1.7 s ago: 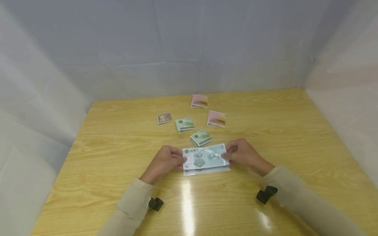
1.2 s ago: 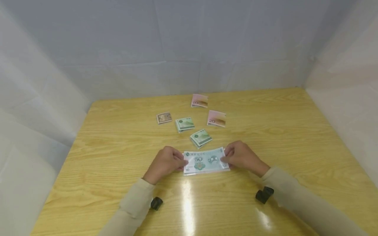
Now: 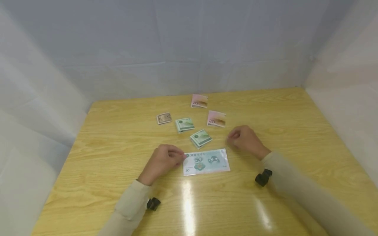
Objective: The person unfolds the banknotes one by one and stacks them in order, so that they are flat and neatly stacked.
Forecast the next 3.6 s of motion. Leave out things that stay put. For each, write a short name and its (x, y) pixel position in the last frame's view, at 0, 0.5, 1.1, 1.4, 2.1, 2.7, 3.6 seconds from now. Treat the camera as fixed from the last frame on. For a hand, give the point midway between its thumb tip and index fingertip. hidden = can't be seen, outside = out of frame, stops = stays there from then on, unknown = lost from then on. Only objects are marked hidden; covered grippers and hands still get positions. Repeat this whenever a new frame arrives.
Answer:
right hand: (222, 139) (222, 124) (218, 117) (216, 118) (216, 120) (219, 117) (219, 119)

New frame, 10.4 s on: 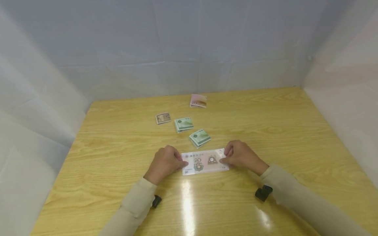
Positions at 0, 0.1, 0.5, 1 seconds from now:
left hand: (180, 163) (180, 163) (180, 158) (181, 152)
right hand: (218, 157) (218, 157) (214, 139) (206, 115)

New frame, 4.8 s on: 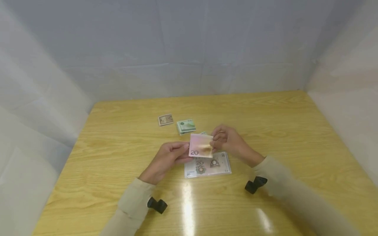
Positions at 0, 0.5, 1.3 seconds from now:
right hand: (206, 139) (201, 145) (190, 150)

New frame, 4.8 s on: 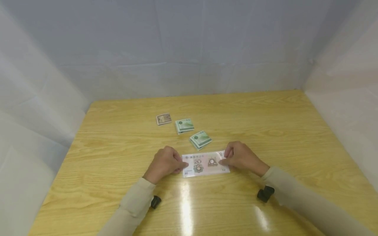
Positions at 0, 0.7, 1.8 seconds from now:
left hand: (180, 164) (182, 156) (182, 156)
right hand: (218, 159) (207, 139) (199, 137)

